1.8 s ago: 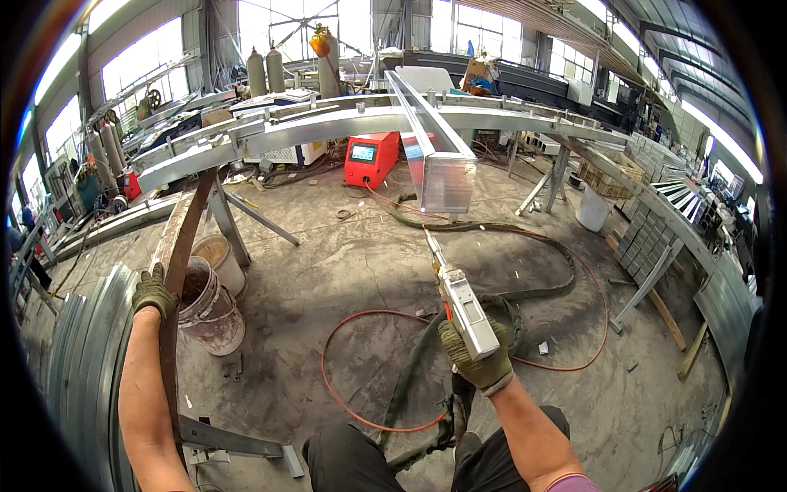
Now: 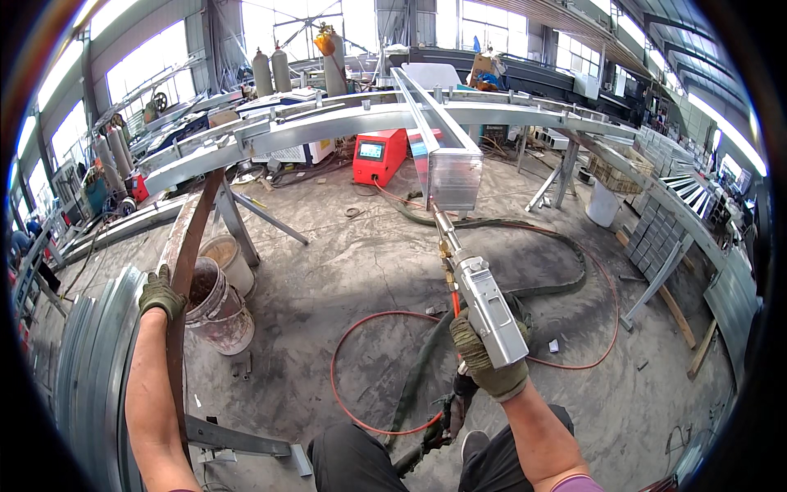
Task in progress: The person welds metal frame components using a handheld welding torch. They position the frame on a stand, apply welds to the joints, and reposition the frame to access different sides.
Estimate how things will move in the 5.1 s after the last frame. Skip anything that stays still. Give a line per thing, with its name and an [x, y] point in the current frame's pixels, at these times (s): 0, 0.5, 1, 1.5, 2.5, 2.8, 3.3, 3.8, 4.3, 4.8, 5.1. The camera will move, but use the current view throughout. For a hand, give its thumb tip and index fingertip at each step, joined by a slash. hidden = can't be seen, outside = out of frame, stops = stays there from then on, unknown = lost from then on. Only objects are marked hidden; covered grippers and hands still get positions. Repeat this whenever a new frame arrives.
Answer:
handheld welding torch: [483, 301] [479, 302] [478, 303] [457, 322] [477, 312] [457, 318] [414, 325] [548, 286] [753, 231] [698, 377] [685, 335]
left hand: [181, 301]/[160, 265] [182, 301]/[161, 265] [182, 301]/[161, 265] [182, 301]/[162, 265] [183, 300]/[162, 266] [182, 301]/[160, 265] [163, 314]/[146, 277] [190, 338]/[176, 308] outside [330, 470]/[309, 465] [316, 421]/[294, 418]
right hand: [460, 341]/[453, 329] [454, 333]/[456, 326] [454, 333]/[457, 319] [439, 357]/[436, 345] [452, 346]/[450, 339] [432, 355]/[434, 341] [402, 342]/[411, 341] [533, 294]/[534, 296] [749, 253]/[752, 254] [699, 396]/[697, 395] [688, 356]/[687, 360]

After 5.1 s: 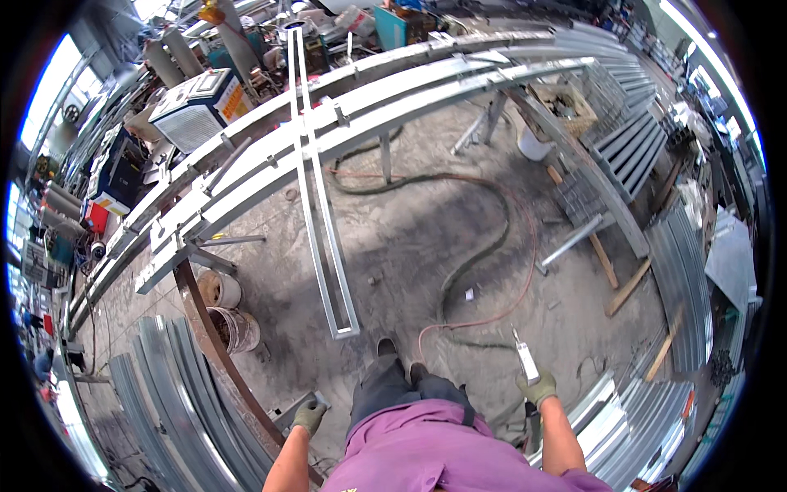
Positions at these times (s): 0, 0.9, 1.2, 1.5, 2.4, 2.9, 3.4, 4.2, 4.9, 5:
handheld welding torch: [526, 360] [518, 307] [526, 284] [518, 274] [482, 218] [480, 232] [473, 202] [500, 256] [492, 257] [492, 255]
long rectangular metal frame: [310, 172] [309, 150] [305, 137] [304, 123] [299, 121] [299, 119] [318, 109] [382, 100] [362, 92] [361, 96]
left hand: [326, 404]/[316, 400] [344, 264]/[299, 257] [341, 271]/[297, 268] [328, 212]/[302, 205] [315, 124]/[282, 128] [311, 136]/[290, 141] [327, 146]/[300, 146] [375, 128]/[350, 121] [357, 101]/[361, 90] [356, 103]/[361, 93]
right hand: [517, 379]/[525, 375] [501, 315]/[510, 317] [504, 284]/[512, 287] [494, 249]/[503, 254] [464, 212]/[476, 221] [462, 234]/[473, 243] [460, 204]/[467, 215] [486, 258]/[493, 258] [474, 251]/[486, 264] [473, 249]/[486, 261]

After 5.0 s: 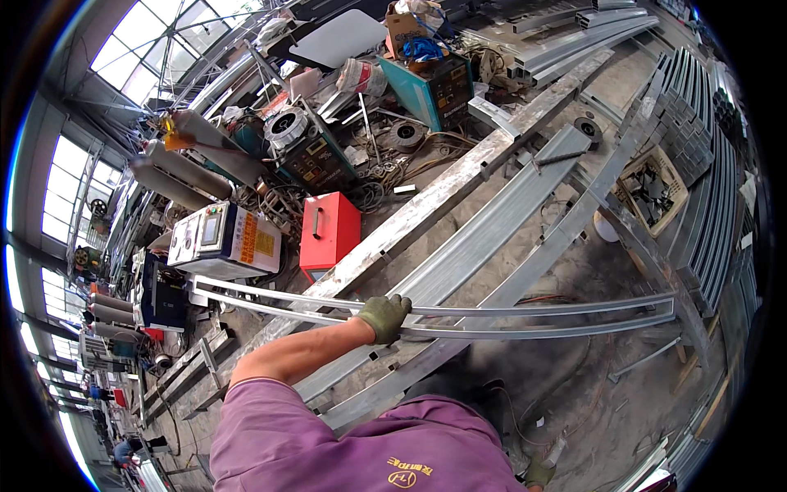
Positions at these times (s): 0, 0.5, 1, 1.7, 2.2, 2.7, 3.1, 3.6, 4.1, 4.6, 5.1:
handheld welding torch: [555, 451] [545, 467] [570, 451] [625, 435] [645, 401] [646, 385] stops
long rectangular metal frame: [403, 321] [438, 322] [436, 312] [531, 324] [551, 326] [563, 326] stops
left hand: [399, 334]/[402, 308] [404, 329]/[408, 303] [398, 324]/[397, 291] [582, 358]/[603, 308] [588, 361]/[601, 320] [588, 361]/[603, 323] stops
right hand: [537, 451]/[549, 452] [528, 466]/[539, 469] [551, 453]/[558, 453] [609, 436]/[615, 434] [633, 399]/[635, 399] [635, 383]/[638, 382] [635, 380]/[640, 378] [634, 378]/[639, 377] [631, 383]/[636, 380] stops

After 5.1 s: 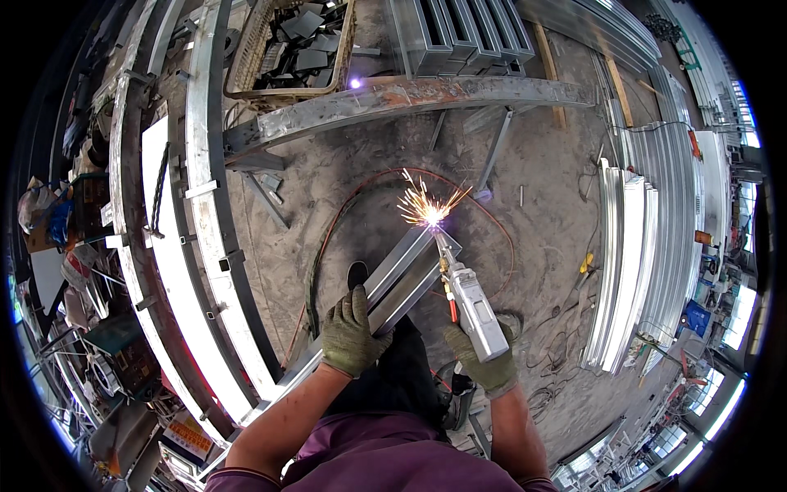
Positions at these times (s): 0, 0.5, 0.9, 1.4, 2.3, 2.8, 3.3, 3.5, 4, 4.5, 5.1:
handheld welding torch: [473, 310] [473, 312] [473, 314] [472, 317] [480, 337] [534, 323] [567, 261] [550, 245] [535, 230] stops
left hand: [388, 328]/[357, 286] [389, 328]/[359, 286] [390, 330]/[358, 286] [390, 329]/[358, 285] [390, 330]/[357, 283] [394, 327]/[363, 278] [371, 323]/[330, 299] [375, 321]/[334, 298] stops
right hand: [446, 337]/[452, 324] [445, 336]/[452, 325] [444, 343]/[443, 331] [444, 342]/[449, 331] [455, 356]/[460, 348] [513, 348]/[517, 341] [572, 292]/[562, 269] [563, 275]/[551, 254] [553, 260]/[538, 242] [549, 257]/[533, 241] [549, 253]/[534, 237]

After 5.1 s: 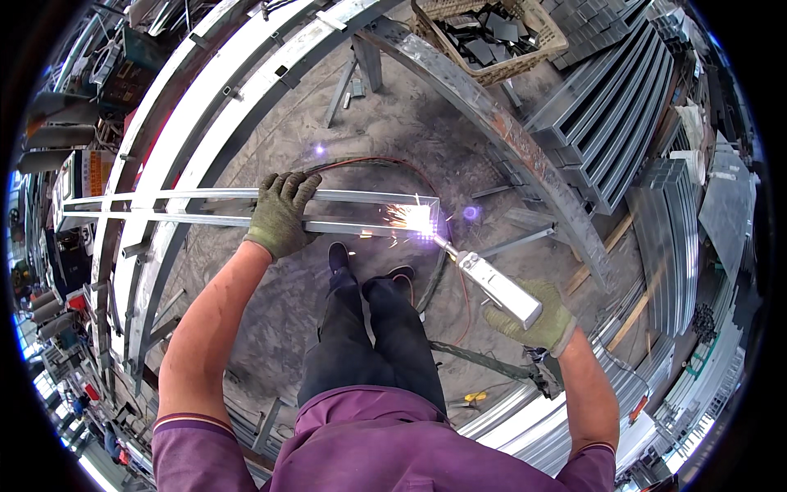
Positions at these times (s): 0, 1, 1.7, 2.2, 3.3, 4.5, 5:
handheld welding torch: [494, 285] [496, 289] [496, 296] [491, 324] [484, 299] [506, 309] [483, 341]
long rectangular metal frame: [228, 208] [228, 208] [229, 207] [227, 207] [227, 206] [229, 202] [216, 195]
left hand: [317, 229]/[317, 176] [316, 229]/[318, 174] [318, 229]/[317, 173] [313, 230]/[313, 174] [317, 228]/[316, 173] [318, 226]/[317, 171] [302, 222]/[305, 168]
right hand: [490, 317]/[491, 295] [491, 320]/[495, 297] [492, 324]/[501, 310] [481, 351]/[486, 334] [475, 329]/[478, 305] [492, 329]/[500, 316] [459, 356]/[472, 341]

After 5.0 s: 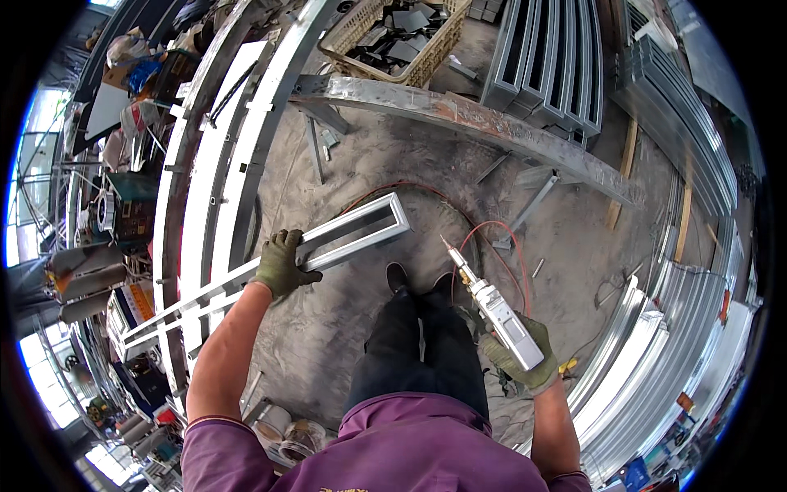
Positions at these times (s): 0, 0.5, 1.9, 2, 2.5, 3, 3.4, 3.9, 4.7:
handheld welding torch: [502, 321] [493, 314] [476, 243] stops
long rectangular metal frame: [240, 285] [236, 274] [248, 262] stops
left hand: [317, 278]/[301, 235] [312, 264]/[301, 219] [303, 260]/[284, 217] [303, 261]/[285, 216] stops
right hand: [483, 343]/[490, 325] [471, 337]/[477, 319] [470, 274]/[464, 258] [470, 275]/[464, 259] [475, 274]/[460, 247] [481, 263]/[461, 245] [484, 259]/[464, 244] [472, 271]/[469, 253] [473, 275]/[471, 256]

